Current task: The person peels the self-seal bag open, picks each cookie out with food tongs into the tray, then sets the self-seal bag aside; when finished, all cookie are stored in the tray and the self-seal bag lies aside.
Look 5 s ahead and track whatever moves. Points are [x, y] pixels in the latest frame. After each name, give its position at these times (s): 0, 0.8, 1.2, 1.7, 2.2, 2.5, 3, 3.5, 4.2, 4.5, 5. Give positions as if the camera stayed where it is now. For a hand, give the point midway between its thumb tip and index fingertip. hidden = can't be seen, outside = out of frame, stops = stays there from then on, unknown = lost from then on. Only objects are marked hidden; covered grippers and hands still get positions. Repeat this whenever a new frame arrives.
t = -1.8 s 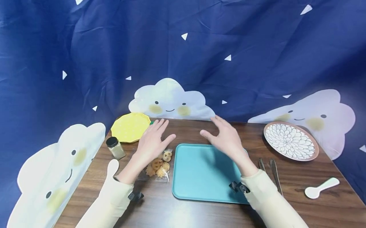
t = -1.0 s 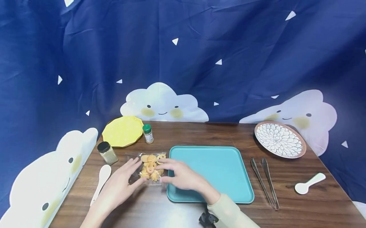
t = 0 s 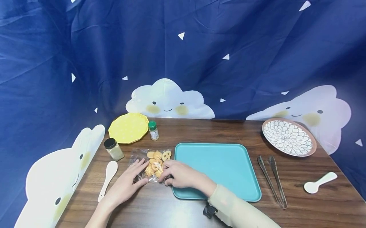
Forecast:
right hand: [166, 183] [166, 182] [167, 182] [172, 182] [170, 175] [167, 167] [168, 168] [173, 168] stops

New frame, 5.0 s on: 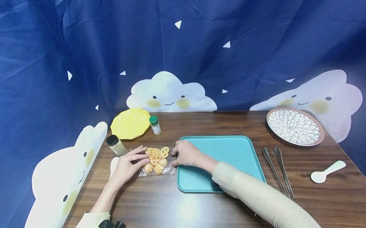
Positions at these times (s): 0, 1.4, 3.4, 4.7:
metal food tongs: [278, 171] [278, 171] [281, 159] [180, 157]
right hand: [175, 161] [200, 134] [281, 159] [185, 156]

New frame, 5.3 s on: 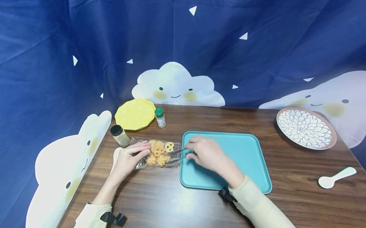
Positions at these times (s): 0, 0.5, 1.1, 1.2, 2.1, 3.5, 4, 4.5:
metal food tongs: [184, 155] [180, 156] [178, 157] [179, 156] [199, 150] [226, 146] [224, 146] [200, 154]
flower-shaped butter cookie: [161, 161] [161, 161] [160, 162] [159, 162] [174, 151] [200, 147] stops
right hand: [189, 153] [184, 158] [185, 157] [185, 156] [201, 149] [229, 145] [226, 146] [202, 153]

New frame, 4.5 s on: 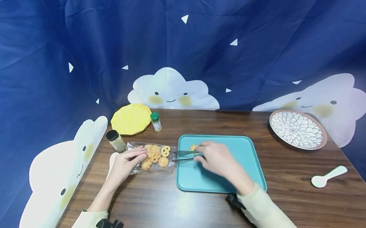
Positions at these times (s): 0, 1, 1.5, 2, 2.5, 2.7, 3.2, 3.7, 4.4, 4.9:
metal food tongs: [194, 156] [180, 162] [180, 161] [181, 161] [205, 153] [216, 154] [217, 158] [217, 159] [203, 154] [179, 158]
round swirl butter cookie: [163, 161] [163, 161] [162, 161] [163, 161] [184, 153] [194, 154] [195, 160] stops
right hand: [197, 155] [184, 163] [185, 164] [185, 161] [207, 153] [219, 154] [220, 158] [220, 158] [206, 154] [182, 157]

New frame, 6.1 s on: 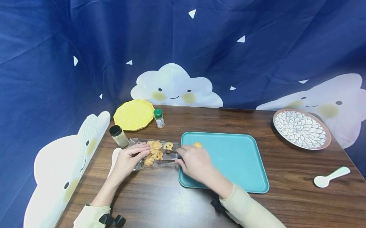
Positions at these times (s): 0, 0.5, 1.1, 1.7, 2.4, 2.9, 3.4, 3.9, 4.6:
metal food tongs: [177, 156] [176, 160] [181, 159] [184, 158] [200, 150] [235, 143] [233, 145] [234, 146] [210, 149]
golden pretzel-shaped cookie: [158, 155] [159, 158] [165, 159] [166, 158] [179, 151] [214, 144] [212, 146] stops
right hand: [180, 157] [181, 160] [184, 158] [187, 158] [204, 149] [239, 143] [237, 144] [238, 145] [214, 148]

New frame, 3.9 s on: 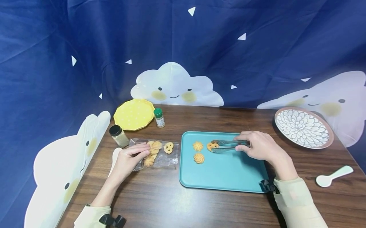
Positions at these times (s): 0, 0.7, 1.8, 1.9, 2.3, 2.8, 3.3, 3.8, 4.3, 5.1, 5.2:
metal food tongs: [235, 146] [211, 148] [174, 153] [174, 153] [171, 157] [177, 153] [185, 152] stops
pale pretzel-shaped cookie: [169, 148] [169, 148] [169, 148] [169, 148] [168, 154] [168, 153] [168, 158] [169, 158] [168, 151] stops
right hand: [239, 145] [215, 147] [177, 154] [177, 157] [174, 161] [179, 151] [190, 154] [188, 155] [188, 150] stops

